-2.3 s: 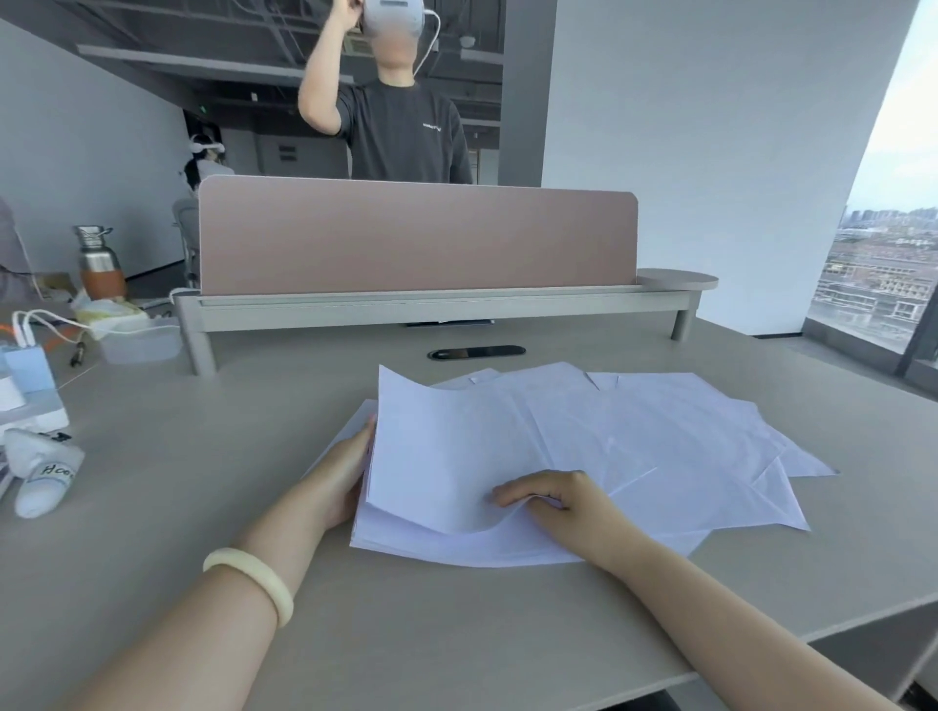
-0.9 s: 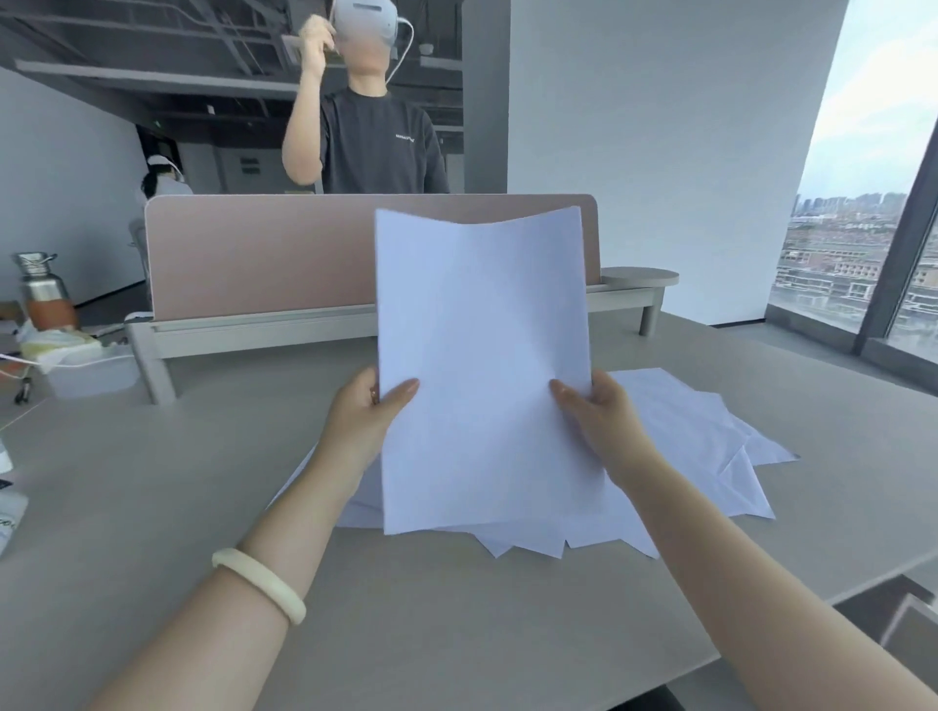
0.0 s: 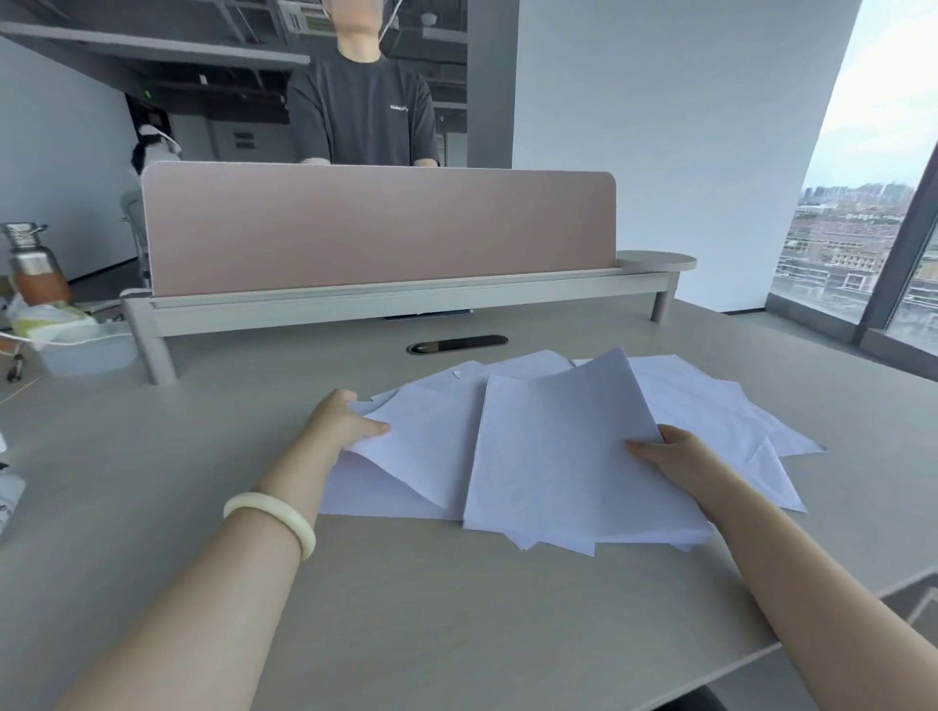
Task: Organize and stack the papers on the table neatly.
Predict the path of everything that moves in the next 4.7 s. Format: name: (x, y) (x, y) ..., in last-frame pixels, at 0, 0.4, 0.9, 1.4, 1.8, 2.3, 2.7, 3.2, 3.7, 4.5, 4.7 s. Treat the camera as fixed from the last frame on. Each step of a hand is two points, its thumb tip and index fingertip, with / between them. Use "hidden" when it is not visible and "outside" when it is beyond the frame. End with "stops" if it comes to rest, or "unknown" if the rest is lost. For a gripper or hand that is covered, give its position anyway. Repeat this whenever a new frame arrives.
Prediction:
stack of white paper: (569, 454) (576, 457) (574, 458) (588, 492) (583, 469) (579, 458) (579, 457) (574, 457) (578, 457) (614, 497) (583, 480)
white paper sheet: (428, 440) (423, 410) (557, 261) (578, 430) (583, 444) hidden hidden hidden hidden hidden hidden
white paper sheet: hidden hidden (456, 415) (456, 415) (456, 415) (456, 415) (446, 420) (455, 396) (466, 399) (531, 372) (559, 438)
left hand: (388, 425)/(353, 396) (368, 386)/(360, 375) (499, 221)/(513, 215) (528, 463)/(539, 478) (548, 489)/(552, 492) (436, 389)/(412, 388) (408, 383)/(401, 392) (474, 420)/(467, 418) (420, 395)/(433, 365) (434, 371)/(444, 359) (460, 423)/(464, 422)
right hand: (626, 443)/(620, 440) (628, 445)/(622, 441) (629, 443)/(622, 442) (651, 409)/(639, 445) (627, 447)/(624, 453) (623, 450)/(620, 446) (627, 448)/(619, 447) (626, 444)/(618, 439) (627, 445)/(618, 440) (625, 444)/(617, 447) (631, 414)/(621, 450)

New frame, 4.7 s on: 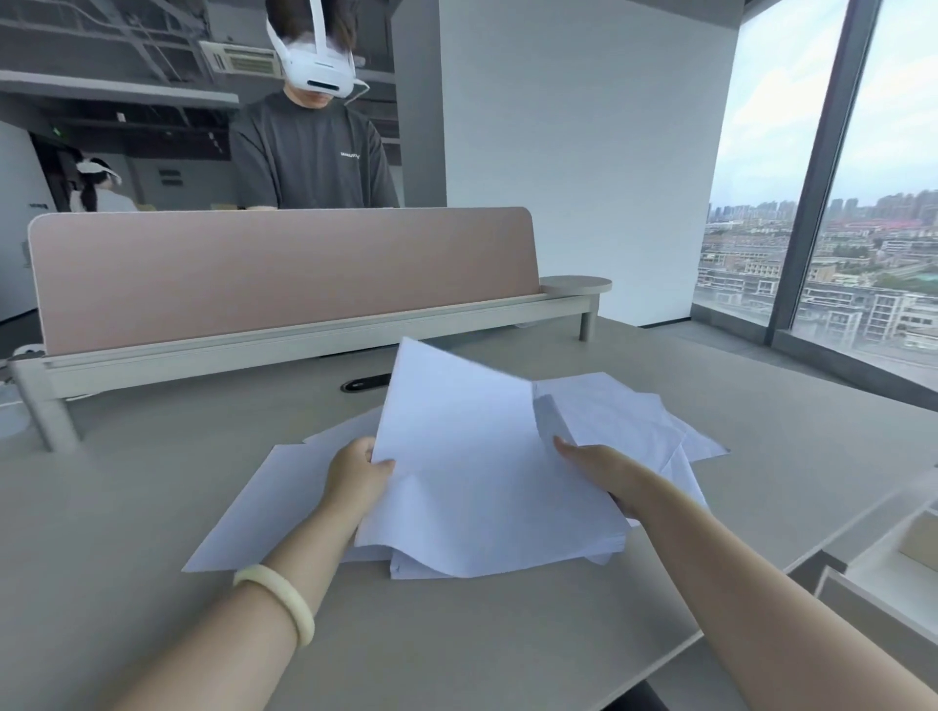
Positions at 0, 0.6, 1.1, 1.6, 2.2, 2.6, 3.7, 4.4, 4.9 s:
stack of white paper: (513, 506) (503, 473) (477, 370) (475, 378) (451, 489) (442, 492) (445, 501) (445, 381) (433, 408)
white paper sheet: hidden hidden hidden (608, 471) (573, 460) (571, 444) (460, 482) hidden hidden
left hand: (388, 462)/(393, 460) (432, 455)/(389, 435) (417, 380)/(408, 363) (427, 399)/(426, 388) (399, 480)/(401, 479) (389, 484)/(391, 480) (393, 486)/(393, 487) (405, 398)/(388, 373) (390, 424)/(388, 410)
right hand: (551, 436)/(546, 471) (548, 457)/(547, 441) (535, 386)/(536, 360) (530, 415)/(534, 399) (590, 474)/(631, 436) (596, 423)/(610, 423) (524, 487)/(532, 490) (507, 395)/(530, 373) (506, 427)/(517, 425)

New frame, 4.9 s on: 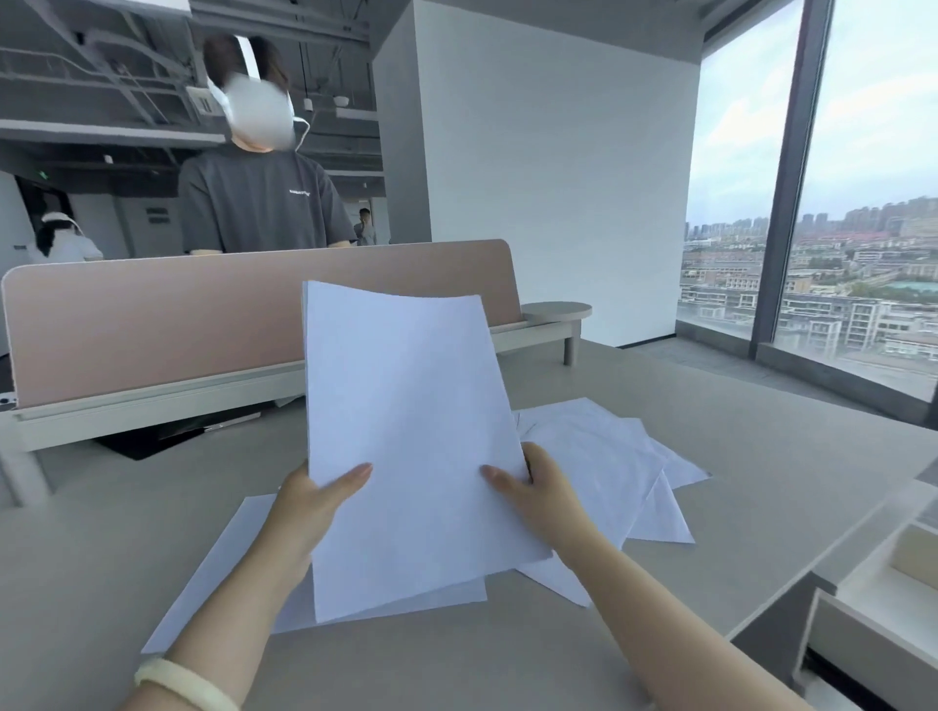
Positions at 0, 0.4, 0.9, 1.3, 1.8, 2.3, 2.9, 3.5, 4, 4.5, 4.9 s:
stack of white paper: (413, 447) (418, 530) (408, 530) (409, 528) (411, 532) (406, 521) (411, 535) stops
white paper sheet: hidden (565, 495) (567, 490) (569, 480) (570, 477) (564, 469) (486, 400) (428, 517) hidden hidden hidden
white paper sheet: hidden hidden hidden (685, 483) (685, 483) (685, 483) (685, 483) (685, 483) (690, 476) (690, 469) (653, 448)
left hand: (370, 466)/(367, 452) (367, 525)/(368, 518) (361, 525)/(363, 520) (362, 527)/(365, 519) (361, 527)/(364, 520) (350, 521)/(341, 517) (365, 527)/(369, 515) (361, 494)/(366, 507) (348, 515)/(354, 510) (350, 516)/(346, 515) (350, 521)/(354, 519)
right hand: (487, 463)/(499, 461) (521, 559)/(549, 470) (562, 535)/(574, 486) (585, 521)/(598, 474) (558, 511)/(549, 501) (564, 504)/(567, 490) (531, 376)/(518, 368) (474, 459)/(484, 445) (567, 501)/(602, 470) (613, 498)/(611, 462) (666, 452)/(612, 391)

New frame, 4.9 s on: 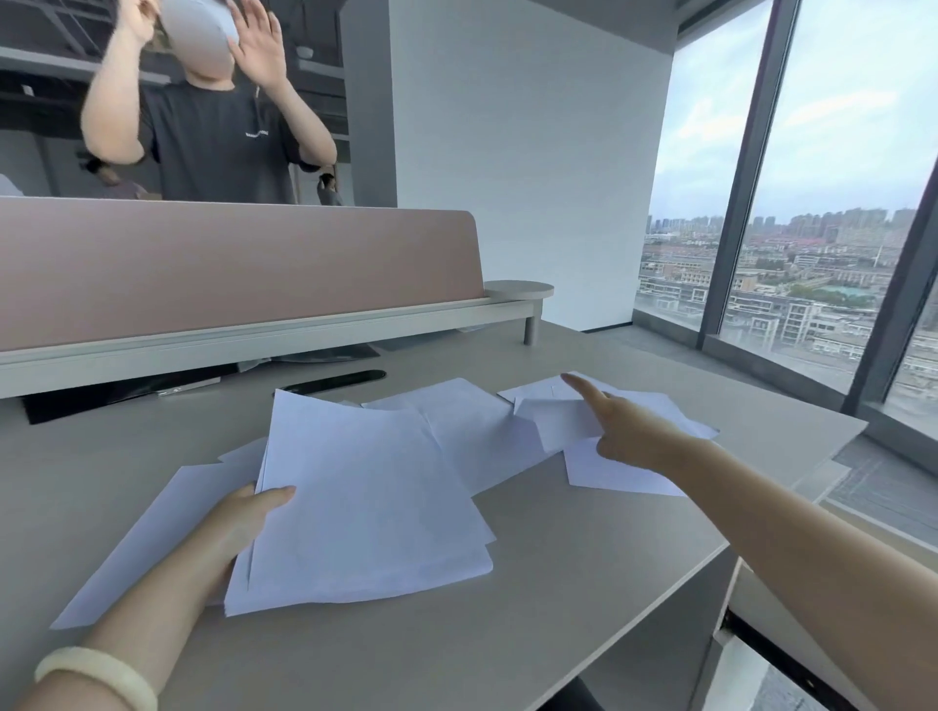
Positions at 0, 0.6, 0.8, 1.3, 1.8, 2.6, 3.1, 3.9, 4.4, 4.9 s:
stack of white paper: (362, 501) (361, 502) (362, 504) (367, 505) (370, 514) (377, 497) (374, 497) (374, 413) (351, 394) (354, 399)
white paper sheet: (601, 422) (609, 428) (612, 419) (444, 427) (353, 490) hidden hidden hidden hidden hidden
left hand: (293, 492)/(297, 489) (294, 494)/(299, 487) (296, 489)/(296, 490) (295, 482)/(303, 491) (307, 499)/(311, 491) (300, 496)/(308, 487) (300, 495)/(309, 487) (303, 435)/(303, 404) (293, 389)/(276, 356) (298, 383)/(281, 352)
right hand: (613, 427)/(566, 367) (599, 476)/(603, 440) (618, 470)/(602, 426) (490, 447)/(444, 415) (391, 496)/(399, 455) (479, 464)/(499, 431) (459, 475)/(464, 443) (435, 415)/(447, 399) (417, 375)/(444, 349) (410, 284)/(408, 216)

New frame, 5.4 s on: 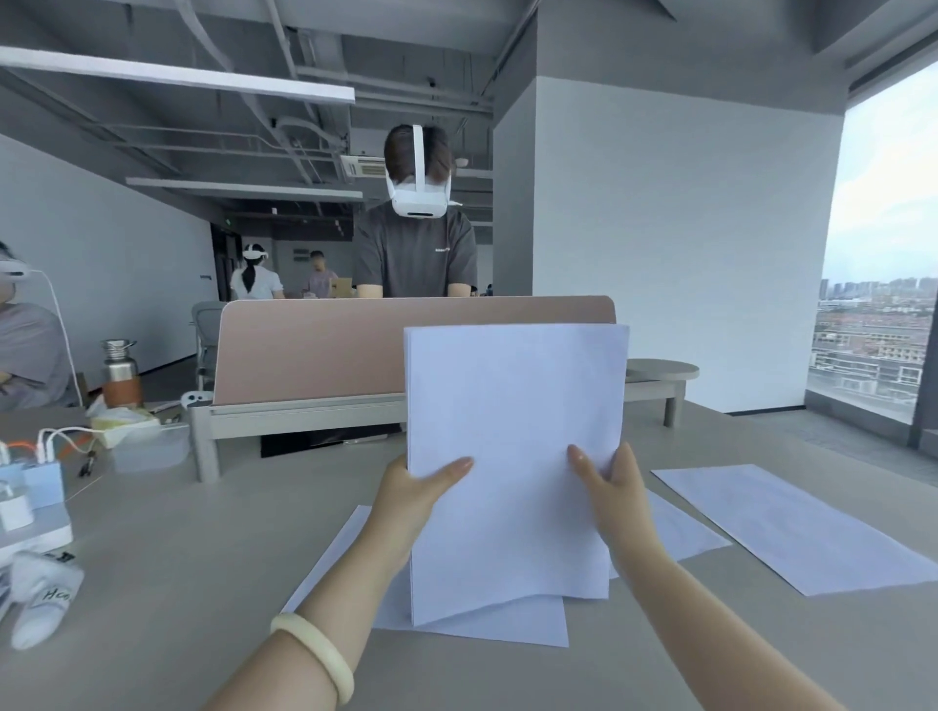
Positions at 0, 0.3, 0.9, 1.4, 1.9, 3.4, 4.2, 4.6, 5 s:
stack of white paper: (513, 466) (500, 466) (465, 583) (473, 589) (476, 601) (512, 474) (584, 544) (617, 572) (622, 576)
white paper sheet: (791, 528) (791, 528) (785, 517) (680, 511) (503, 570) hidden hidden hidden hidden
white paper sheet: (425, 616) (425, 616) (425, 616) (425, 616) (425, 616) (425, 616) (425, 616) (414, 573) (397, 570)
left hand: (473, 461)/(468, 447) (465, 485)/(462, 476) (426, 559)/(426, 560) (422, 570)/(429, 575) (441, 537)/(432, 556) (471, 474)/(464, 457) (431, 495)/(428, 496) (389, 564)/(339, 520) (352, 546)/(328, 495)
right hand: (571, 445)/(587, 462) (566, 489)/(567, 495) (769, 572)/(792, 555) (663, 524)/(632, 500) (474, 626)/(446, 625) (575, 494)/(580, 483) (625, 522)/(610, 526) (647, 541)/(647, 543) (646, 549)/(646, 546)

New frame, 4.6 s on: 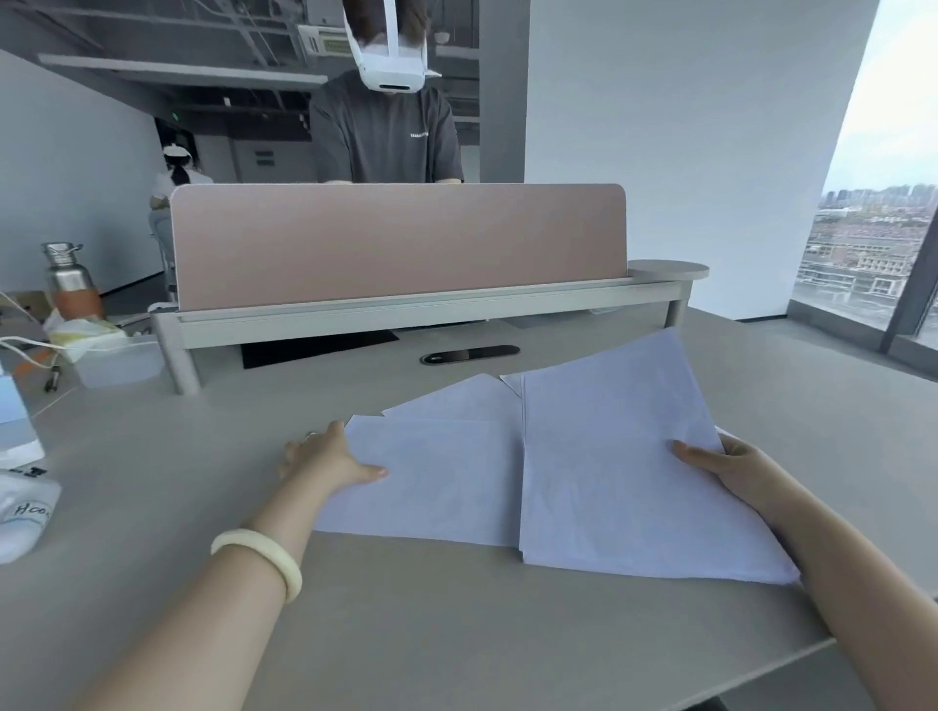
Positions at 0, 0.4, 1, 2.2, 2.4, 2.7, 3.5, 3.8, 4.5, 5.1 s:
stack of white paper: (630, 469) (633, 472) (624, 482) (690, 471) (695, 456) (701, 452) (758, 462) (754, 464) stops
white paper sheet: (428, 476) (413, 473) (596, 309) hidden hidden hidden hidden hidden hidden hidden
white paper sheet: (592, 378) (592, 378) (592, 378) (592, 378) (592, 378) (592, 378) (622, 392) (638, 390) (586, 428) (557, 413)
white paper sheet: (462, 400) (462, 400) (462, 400) (462, 400) (462, 400) (462, 400) (462, 400) (462, 400) (494, 442) (489, 433)
left hand: (390, 469)/(334, 428) (350, 452)/(320, 402) (500, 392)/(549, 364) (539, 505)/(518, 456) (568, 505)/(536, 453) (599, 453)/(595, 422) (634, 479)/(595, 464) (613, 467)/(586, 467) (566, 503)/(533, 503) (503, 473)/(526, 480)
right hand: (666, 438)/(661, 440) (663, 446)/(659, 444) (672, 444)/(660, 455) (754, 448)/(741, 441) (760, 441)/(747, 444) (764, 441)/(747, 444) (829, 448)/(807, 452) (828, 450)/(812, 453) (822, 452)/(810, 455) (819, 459)/(805, 456)

